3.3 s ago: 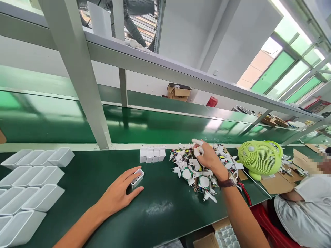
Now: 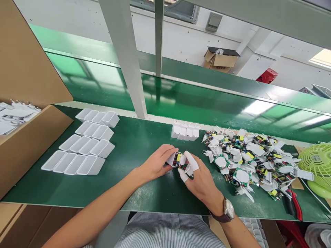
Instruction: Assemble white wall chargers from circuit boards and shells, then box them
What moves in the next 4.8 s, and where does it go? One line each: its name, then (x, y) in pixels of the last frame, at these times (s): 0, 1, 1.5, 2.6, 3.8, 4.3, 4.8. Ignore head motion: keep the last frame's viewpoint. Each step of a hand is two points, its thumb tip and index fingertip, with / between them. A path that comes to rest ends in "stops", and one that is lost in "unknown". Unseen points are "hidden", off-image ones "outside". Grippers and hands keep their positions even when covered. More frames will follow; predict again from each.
white charger shell: (172, 159) (177, 158) (175, 155) (175, 154) (174, 155) (174, 156) (167, 130)
circuit board with plug cap: (179, 161) (173, 155) (171, 153) (170, 148) (173, 152) (172, 153) hidden
left hand: (174, 164)/(179, 150) (173, 160)/(175, 141) (173, 159)/(173, 140) (173, 159)/(170, 141) (175, 163)/(177, 157) (177, 161)/(177, 160) (165, 135)/(164, 130)
right hand: (183, 168)/(186, 150) (180, 166)/(175, 157) (178, 162)/(172, 155) (178, 161)/(175, 152) (173, 165)/(175, 142) (173, 165)/(173, 142) (191, 147)/(196, 137)

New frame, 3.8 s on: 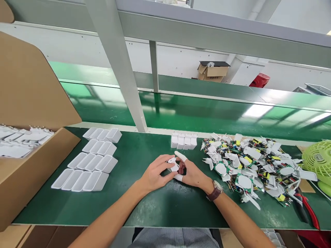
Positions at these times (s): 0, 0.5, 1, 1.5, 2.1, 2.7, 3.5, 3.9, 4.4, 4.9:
white charger shell: (174, 165) (174, 166) (165, 141) (167, 137) stops
white charger shell: (114, 135) (114, 135) (114, 135) (114, 135) (134, 134) (166, 164) (173, 166) stops
circuit board with plug cap: hidden hidden hidden hidden hidden (192, 163) (182, 169) (179, 169) stops
left hand: (175, 173)/(176, 167) (177, 171)/(177, 170) (165, 146)/(164, 142) (166, 142)/(166, 136) (136, 141)/(131, 144) (174, 172)/(170, 164) (173, 176)/(175, 152) stops
right hand: (175, 176)/(174, 152) (175, 175)/(173, 152) (190, 156)/(194, 146) (188, 155)/(196, 141) (199, 155)/(199, 145) (203, 169)/(196, 160) (189, 177)/(184, 163) (187, 177)/(182, 162) (187, 176)/(179, 161) (187, 174)/(181, 159)

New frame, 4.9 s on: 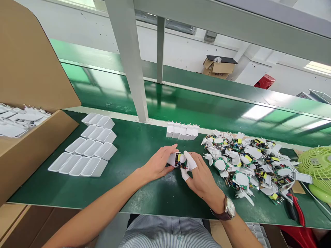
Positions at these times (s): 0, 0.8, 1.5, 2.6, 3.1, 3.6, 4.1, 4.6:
white charger shell: (172, 159) (177, 159) (177, 155) (182, 159) (180, 158) (180, 159) (162, 136) (164, 128)
circuit board with plug cap: (180, 160) (174, 160) (174, 153) hidden (180, 154) (179, 154) hidden hidden
left hand: (173, 165)/(177, 146) (174, 168)/(179, 145) (173, 158)/(175, 144) (181, 168)/(180, 151) (180, 167)/(181, 159) (178, 164)/(182, 162) (160, 141)/(159, 138) (135, 119)/(133, 115)
right hand: (187, 167)/(183, 152) (187, 165)/(182, 157) (180, 164)/(173, 159) (187, 155)/(179, 156) (177, 167)/(182, 148) (176, 167)/(180, 146) (177, 168)/(180, 150) (179, 171)/(178, 157)

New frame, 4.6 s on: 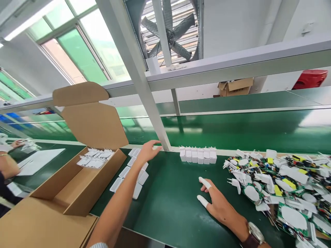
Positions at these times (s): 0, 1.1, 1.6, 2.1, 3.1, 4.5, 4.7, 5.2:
white charger shell: (133, 152) (172, 162) (191, 176) (189, 175) (193, 180) stops
circuit board with plug cap: hidden hidden (249, 159) (221, 191) (202, 182) (198, 182) stops
left hand: (161, 147)/(160, 144) (169, 160)/(166, 164) (196, 185)/(193, 179) (195, 183)/(193, 179) (196, 189)/(195, 167) stops
right hand: (203, 196)/(200, 179) (208, 184)/(204, 170) (256, 163)/(250, 161) (225, 179)/(225, 181) (212, 194)/(205, 177) (207, 192)/(199, 171) stops

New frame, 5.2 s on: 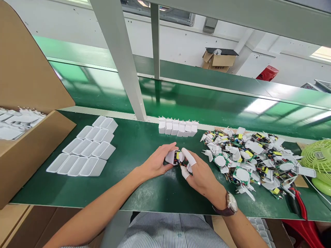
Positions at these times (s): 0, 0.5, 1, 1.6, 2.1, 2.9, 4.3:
circuit board with plug cap: (178, 156) (178, 156) (172, 162) (169, 150) (171, 150) (170, 150) (175, 158)
left hand: (173, 164)/(176, 144) (174, 164)/(176, 144) (171, 161)/(177, 150) (174, 163)/(168, 134) (173, 161)/(167, 135) (172, 157)/(169, 136) (175, 166)/(175, 163)
right hand: (186, 166)/(182, 147) (186, 165)/(182, 147) (183, 163)/(178, 152) (179, 160)/(172, 153) (179, 162)/(172, 155) (178, 163)/(175, 150) (169, 168)/(178, 142)

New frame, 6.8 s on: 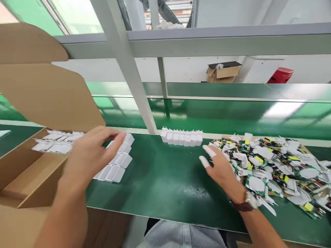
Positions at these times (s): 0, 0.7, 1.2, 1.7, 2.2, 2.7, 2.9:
white charger shell: hidden (128, 136) (159, 152) (176, 165) stops
circuit board with plug cap: hidden (229, 141) (196, 183) (195, 182) (184, 166) stops
left hand: (124, 136)/(122, 134) (133, 136)/(134, 133) (159, 147)/(163, 149) (178, 173)/(180, 145) (179, 171)/(183, 154) (179, 169)/(184, 155) (179, 169)/(184, 155)
right hand: (204, 157)/(204, 146) (226, 139)/(222, 138) (212, 192)/(204, 179) (206, 188)/(196, 174) (192, 174)/(185, 161) (193, 175)/(184, 159) (192, 174)/(184, 158)

